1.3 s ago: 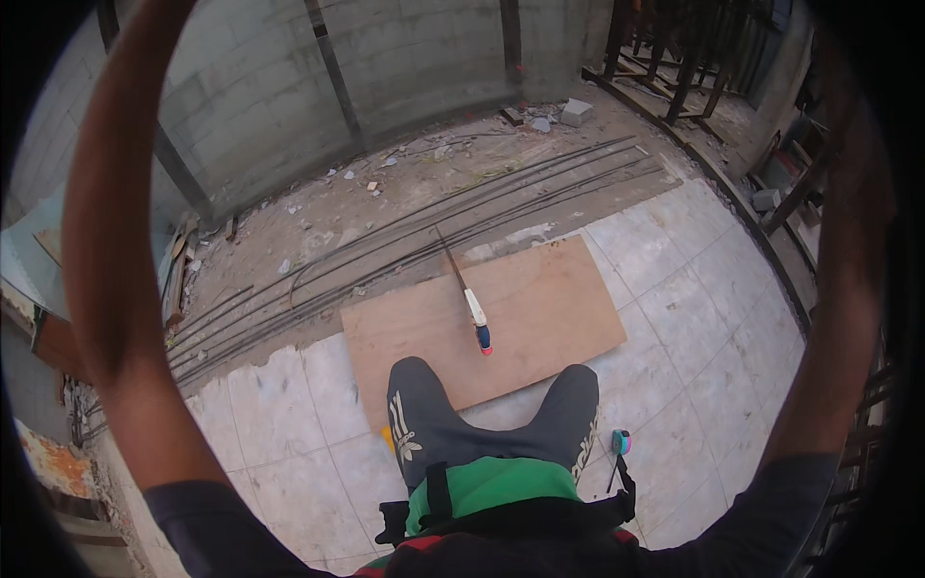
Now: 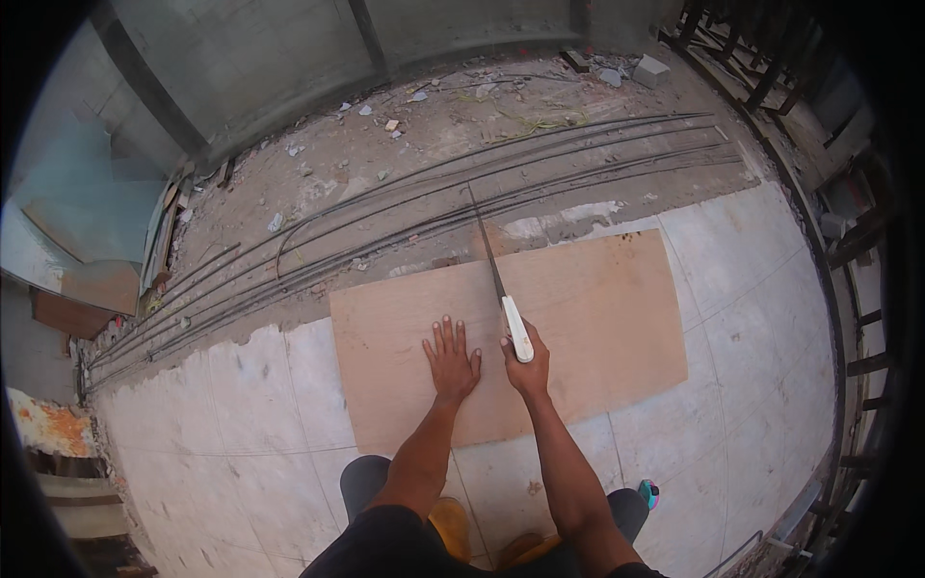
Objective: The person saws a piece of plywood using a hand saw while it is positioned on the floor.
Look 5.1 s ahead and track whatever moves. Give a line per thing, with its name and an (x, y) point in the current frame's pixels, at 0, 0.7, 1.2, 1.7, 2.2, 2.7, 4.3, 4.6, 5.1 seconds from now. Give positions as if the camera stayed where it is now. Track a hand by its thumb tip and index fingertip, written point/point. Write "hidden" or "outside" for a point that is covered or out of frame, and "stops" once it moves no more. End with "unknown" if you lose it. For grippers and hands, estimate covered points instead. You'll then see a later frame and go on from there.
hand saw with white handle: (497, 277) (500, 278) (506, 273) (511, 284) (508, 280) (509, 289) (506, 278) (516, 358) (518, 371)
right hand: (506, 341)/(518, 315) (512, 356)/(521, 325) (512, 354)/(524, 322) (521, 363)/(529, 331) (523, 359)/(530, 328) (524, 368)/(531, 339) (523, 346)/(529, 321) (534, 438)/(544, 410) (533, 444)/(542, 416)

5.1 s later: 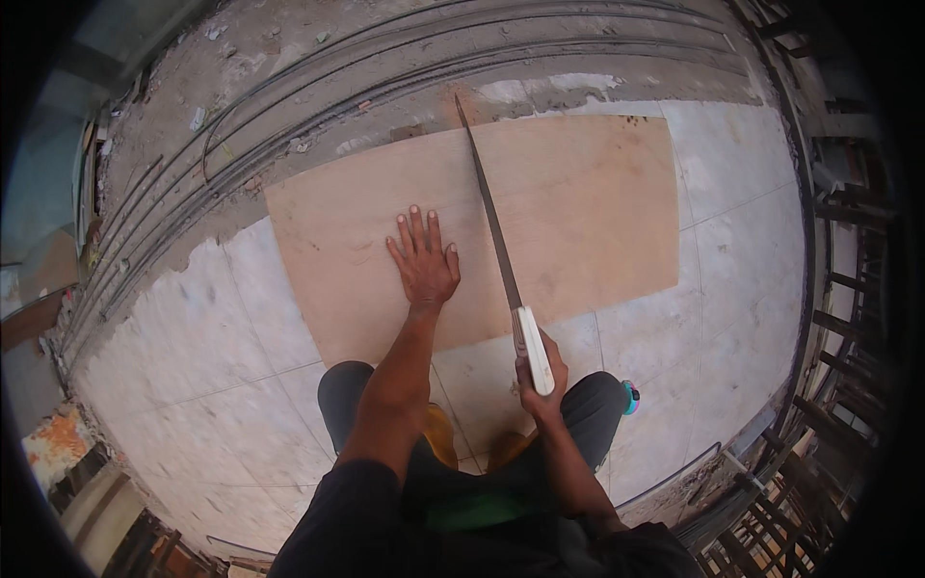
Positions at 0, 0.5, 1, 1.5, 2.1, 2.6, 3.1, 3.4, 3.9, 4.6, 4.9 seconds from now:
hand saw with white handle: (504, 260) (511, 286) (512, 298) (519, 319) (520, 313) (521, 335) (505, 271) (505, 198) (495, 204) (484, 199) (500, 244)
right hand: (524, 351)/(534, 318) (528, 373)/(538, 342) (529, 377)/(540, 347) (525, 412)/(536, 382) (531, 411)/(547, 380) (533, 423)/(548, 395) (514, 350)/(528, 311) (506, 287)/(519, 244) (497, 293)/(512, 251) (488, 296)/(504, 254) (503, 332)/(518, 292)

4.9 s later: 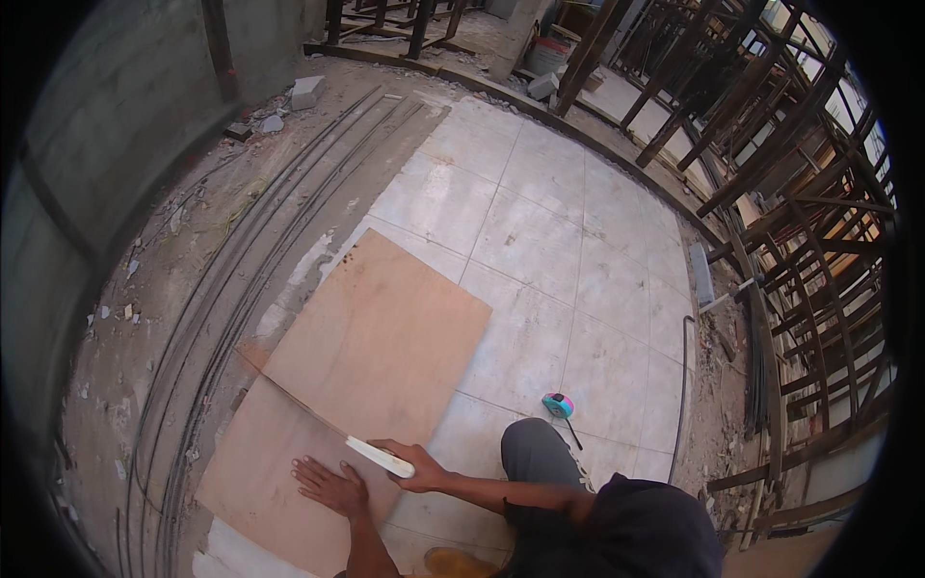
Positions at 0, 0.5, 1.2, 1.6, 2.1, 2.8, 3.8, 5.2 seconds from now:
hand saw with white handle: (332, 428) (382, 467) (363, 453) (381, 453) (378, 462) (301, 398) (297, 403) (538, 406)
left hand: (339, 465)/(300, 459) (338, 466)/(302, 461) (322, 478)/(290, 449) (355, 493)/(292, 464) (377, 498)/(304, 465) (381, 496)/(309, 460) (384, 499)/(312, 463) (286, 433)/(239, 408)
right hand: (394, 473)/(374, 443) (457, 511)/(432, 485) (421, 503)/(402, 468) (432, 509)/(419, 474) (446, 506)/(433, 480) (361, 441)/(339, 410) (356, 438)/(335, 412) (622, 455)/(613, 418)

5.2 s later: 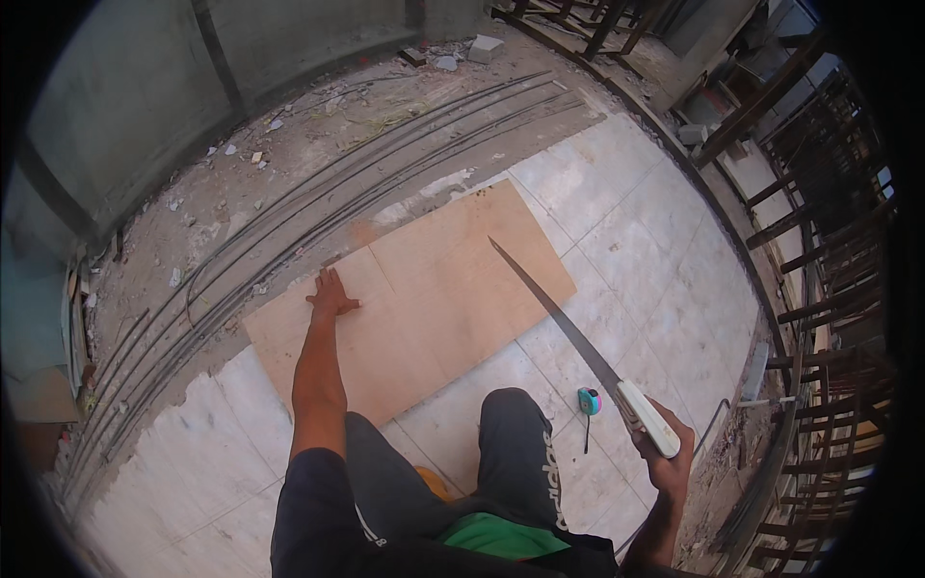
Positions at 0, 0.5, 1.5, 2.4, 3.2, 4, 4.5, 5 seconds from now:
hand saw with white handle: (593, 358) (604, 374) (620, 338) (659, 378) (510, 405) (500, 448) (506, 464) (513, 462)
plywood board: (412, 301) (414, 294) (425, 287) (470, 365) (474, 359) (472, 350) (477, 346) (475, 358)
left hand: (358, 306)/(327, 267) (326, 279)/(307, 280) (307, 283)/(287, 292) (352, 376)/(295, 342) (357, 358)/(309, 324) (354, 353)/(307, 315) (408, 360)/(381, 308) (420, 357)/(398, 305)
right hand: (634, 433)/(641, 398) (631, 408)/(634, 386) (626, 385)/(632, 366) (656, 412)/(659, 406) (530, 490)/(550, 455) (503, 508)/(528, 479) (508, 524)/(530, 491) (516, 525)/(538, 493)

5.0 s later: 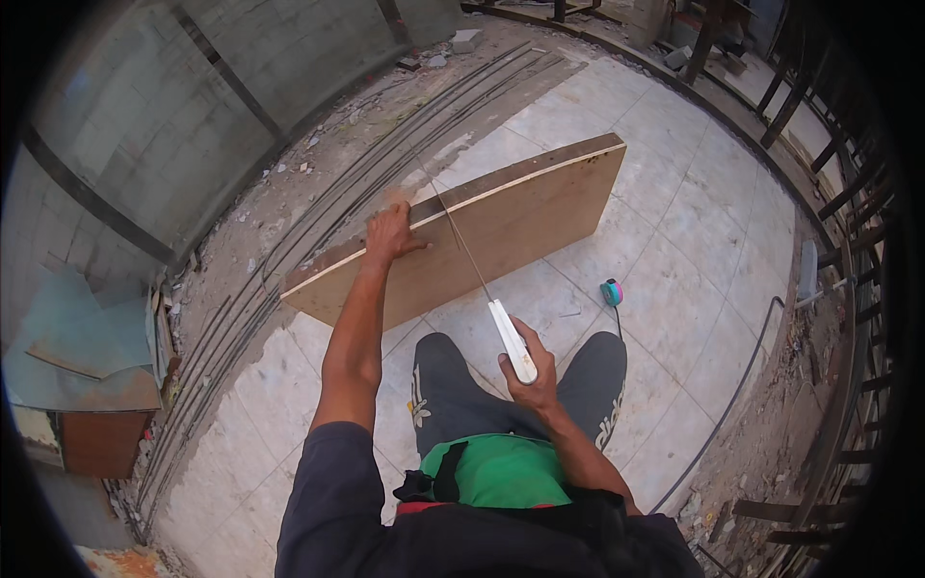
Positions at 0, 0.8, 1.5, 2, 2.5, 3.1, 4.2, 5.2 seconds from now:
hand saw with white handle: (480, 280) (489, 303) (462, 235) (460, 227) (449, 196) (455, 222) (475, 291) (495, 305)
plywood board: (465, 237) (450, 239) (465, 237) (464, 234) (468, 235) (459, 233) (444, 233) (450, 237)
right hand: (504, 357)/(513, 315) (516, 371)/(521, 335) (496, 321)/(501, 285) (496, 317)/(500, 281) (484, 285)/(489, 253) (488, 306)/(494, 272) (509, 367)/(515, 333) (521, 372)/(525, 341)

